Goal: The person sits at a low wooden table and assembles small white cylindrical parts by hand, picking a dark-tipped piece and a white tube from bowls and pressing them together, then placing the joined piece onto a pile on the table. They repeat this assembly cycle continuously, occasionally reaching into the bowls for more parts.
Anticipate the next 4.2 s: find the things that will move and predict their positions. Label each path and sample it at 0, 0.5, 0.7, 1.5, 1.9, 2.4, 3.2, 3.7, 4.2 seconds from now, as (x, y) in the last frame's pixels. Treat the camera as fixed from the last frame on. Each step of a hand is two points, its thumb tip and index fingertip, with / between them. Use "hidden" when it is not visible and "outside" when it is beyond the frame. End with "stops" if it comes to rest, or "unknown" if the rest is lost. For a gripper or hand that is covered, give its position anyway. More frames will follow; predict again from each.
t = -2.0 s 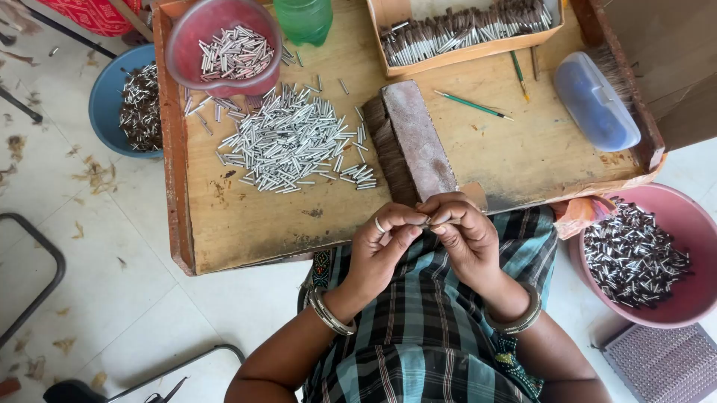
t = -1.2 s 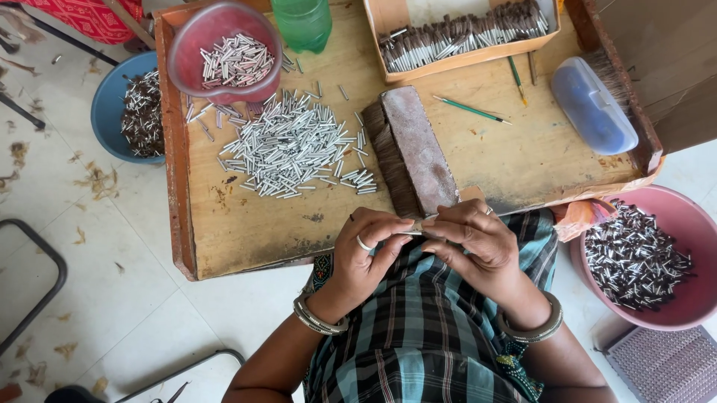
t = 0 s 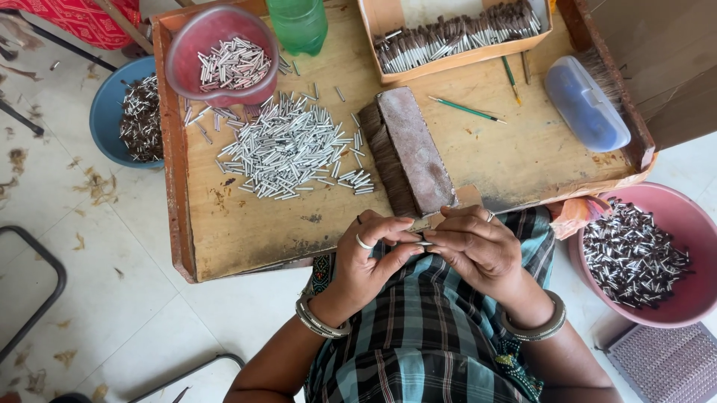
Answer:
small white metal tube: (423, 243) (422, 236) (415, 231) hidden hidden hidden hidden hidden hidden
tuft of brown bristles: (432, 244) (430, 238) (421, 233) hidden hidden hidden hidden hidden hidden
left hand: (418, 248)/(409, 221) (413, 238)/(404, 206) (409, 234)/(404, 203) (401, 220)/(397, 169) (405, 218)/(394, 162) (420, 245)/(424, 231) (328, 202)/(321, 196) (397, 224)/(402, 217) (410, 228)/(414, 217)
right hand: (430, 249)/(429, 236) (435, 241)/(433, 232) (427, 235)/(425, 224) (407, 219)/(398, 193) (429, 211)/(430, 203) (429, 242)/(418, 230) (418, 219)/(422, 216) (420, 221)/(418, 218) (422, 228)/(428, 221)

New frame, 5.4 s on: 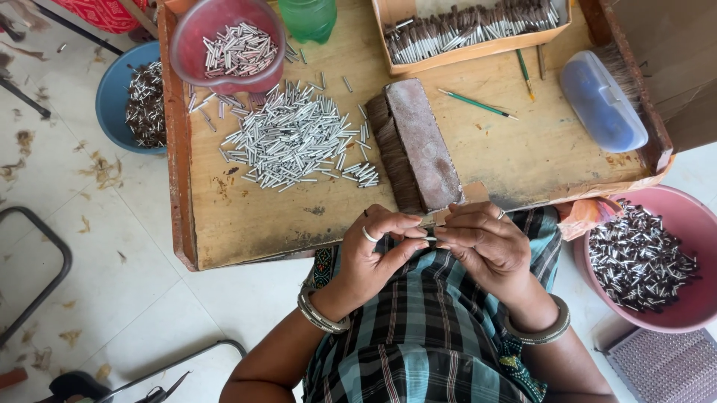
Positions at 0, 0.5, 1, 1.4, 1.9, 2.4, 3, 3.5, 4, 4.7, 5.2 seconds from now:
small white metal tube: hidden hidden hidden hidden hidden hidden hidden hidden (414, 218) (415, 231) (421, 239)
tuft of brown bristles: hidden hidden hidden hidden hidden (433, 218) (414, 209) (430, 234) (437, 216) (427, 234) (437, 240)
left hand: (424, 244)/(416, 219) (430, 248)/(419, 228) (422, 239)/(422, 207) (380, 197)/(368, 166) (404, 217)/(402, 169) (419, 225)/(418, 172) (411, 223)/(417, 224) (326, 194)/(322, 188) (405, 220)/(413, 211) (413, 233)/(413, 219) (419, 244)/(413, 219)
right hand: (441, 244)/(439, 233) (436, 246)/(440, 235) (440, 242)/(438, 235) (421, 214)/(419, 205) (408, 217)/(401, 188) (443, 223)/(442, 212) (414, 238)/(424, 219) (426, 228)/(424, 223) (433, 221)/(432, 219) (427, 242)/(425, 230) (428, 256)/(435, 228)

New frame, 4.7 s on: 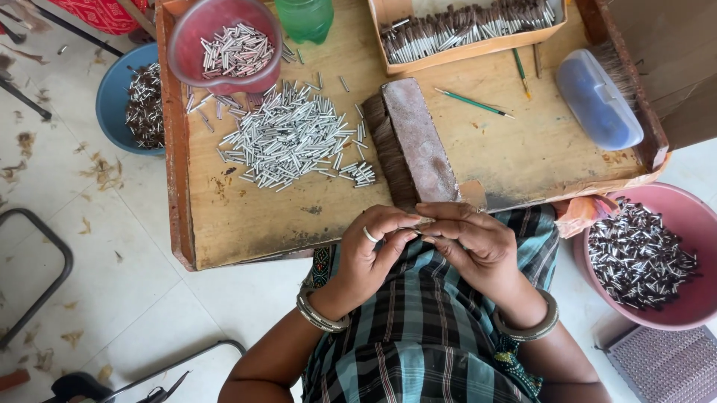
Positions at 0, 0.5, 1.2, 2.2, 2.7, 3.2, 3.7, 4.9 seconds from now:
small white metal tube: (414, 231) (421, 239) (428, 240) hidden hidden hidden hidden hidden
left hand: (412, 233)/(412, 219) (419, 244)/(412, 219) (425, 245)/(416, 218) (404, 224)/(415, 201) (399, 215)/(393, 198) (393, 249)/(387, 224) (408, 222)/(402, 168) (406, 229)/(414, 233)
right hand: (426, 242)/(425, 230) (428, 256)/(434, 228) (437, 247)/(436, 234) (431, 223)/(429, 200) (421, 226)/(421, 208) (422, 212)/(424, 208) (417, 218)/(412, 199) (411, 239)/(417, 227)

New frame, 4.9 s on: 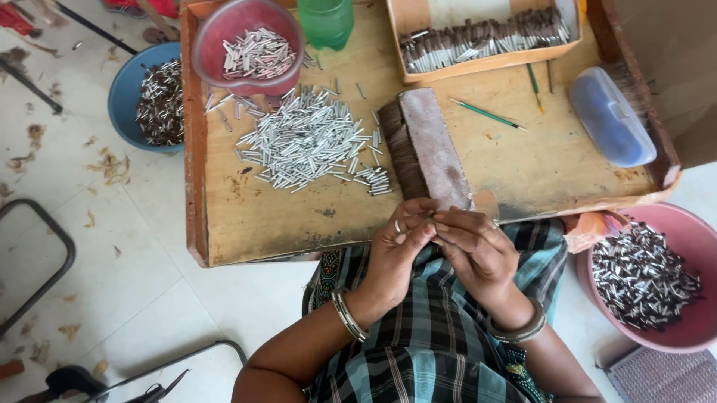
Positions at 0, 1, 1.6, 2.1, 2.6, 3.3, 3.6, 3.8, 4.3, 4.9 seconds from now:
small white metal tube: hidden (438, 231) (444, 238) (440, 243) (450, 250) (456, 251) (456, 249) (455, 241) hidden hidden
tuft of brown bristles: (432, 219) (456, 229) (454, 242) (453, 246) (458, 251) (465, 252) (463, 253) (461, 245) hidden hidden
left hand: (430, 229)/(437, 234) (435, 234)/(442, 226) (434, 236)/(444, 227) (442, 247)/(439, 230) (443, 254)/(439, 231) (450, 257)/(444, 234) (449, 251)/(447, 222) (449, 242)/(450, 215) (403, 213)/(397, 181) (427, 221)/(433, 165)
right hand: (434, 239)/(443, 227) (452, 232)/(450, 229) (451, 241)/(454, 234) (452, 255)/(454, 239) (456, 259)/(456, 244) (466, 256)/(471, 246) (464, 256)/(466, 248) (466, 247)/(464, 240) (444, 214)/(446, 210) (436, 214)/(436, 198)

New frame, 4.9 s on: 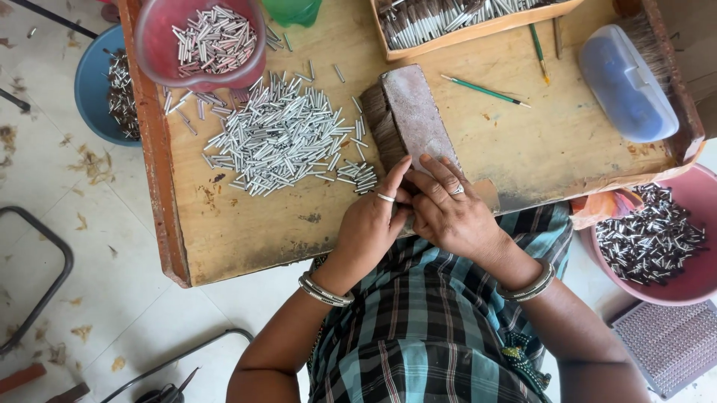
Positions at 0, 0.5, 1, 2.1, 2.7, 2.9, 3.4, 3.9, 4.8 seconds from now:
small white metal tube: hidden hidden hidden (414, 236) (422, 248) (416, 249) (422, 254) (430, 256) hidden
tuft of brown bristles: hidden (437, 242) (411, 221) (434, 232) (434, 251) (427, 251) (439, 257) (441, 257) hidden
left hand: (407, 216)/(406, 158) (430, 253)/(443, 230) (407, 229)/(411, 232) (404, 238)/(409, 231) (415, 248)/(419, 237) (416, 252)/(415, 240) (422, 259)/(414, 233) (423, 260)/(415, 233) (374, 208)/(356, 175)
right hand: (415, 209)/(414, 193) (443, 249)/(436, 239) (409, 245)/(418, 227) (428, 239)/(427, 235) (431, 252)/(432, 243) (429, 259)/(429, 249) (441, 266)/(442, 251) (442, 264)/(444, 253) (413, 212)/(415, 205)

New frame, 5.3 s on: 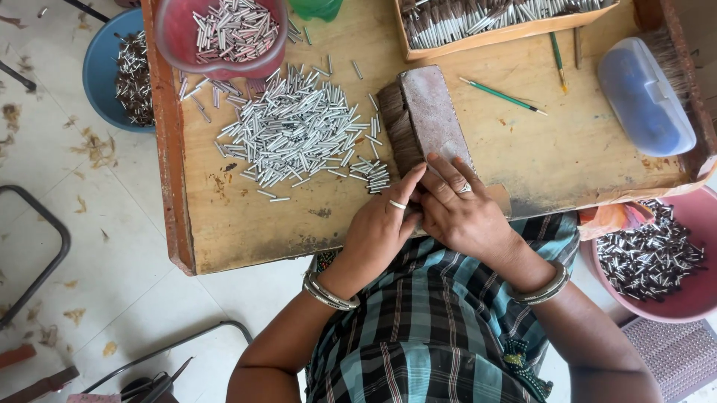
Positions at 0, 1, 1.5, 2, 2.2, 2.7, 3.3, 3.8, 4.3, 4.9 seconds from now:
small white metal tube: hidden hidden hidden (381, 220) (429, 236) (436, 247) (431, 252) (440, 258) (432, 238) hidden
tuft of brown bristles: hidden (443, 234) (421, 244) (436, 233) (448, 234) (449, 250) (449, 255) (451, 259) (441, 239) hidden
left hand: (417, 216)/(419, 164) (431, 232)/(434, 227) (401, 243)/(401, 226) (373, 221)/(375, 217) (423, 238)/(430, 228) (424, 243)/(434, 235) (430, 257)/(425, 232) (431, 261)/(426, 235) (426, 246)/(420, 216) (401, 218)/(405, 182)
right hand: (422, 216)/(418, 188) (438, 265)/(450, 228) (423, 239)/(425, 238) (430, 234)/(432, 230) (442, 235)/(443, 234) (443, 252)/(446, 243) (451, 265)/(455, 249) (444, 269)/(450, 254) (439, 246)/(444, 233) (419, 207)/(414, 177)

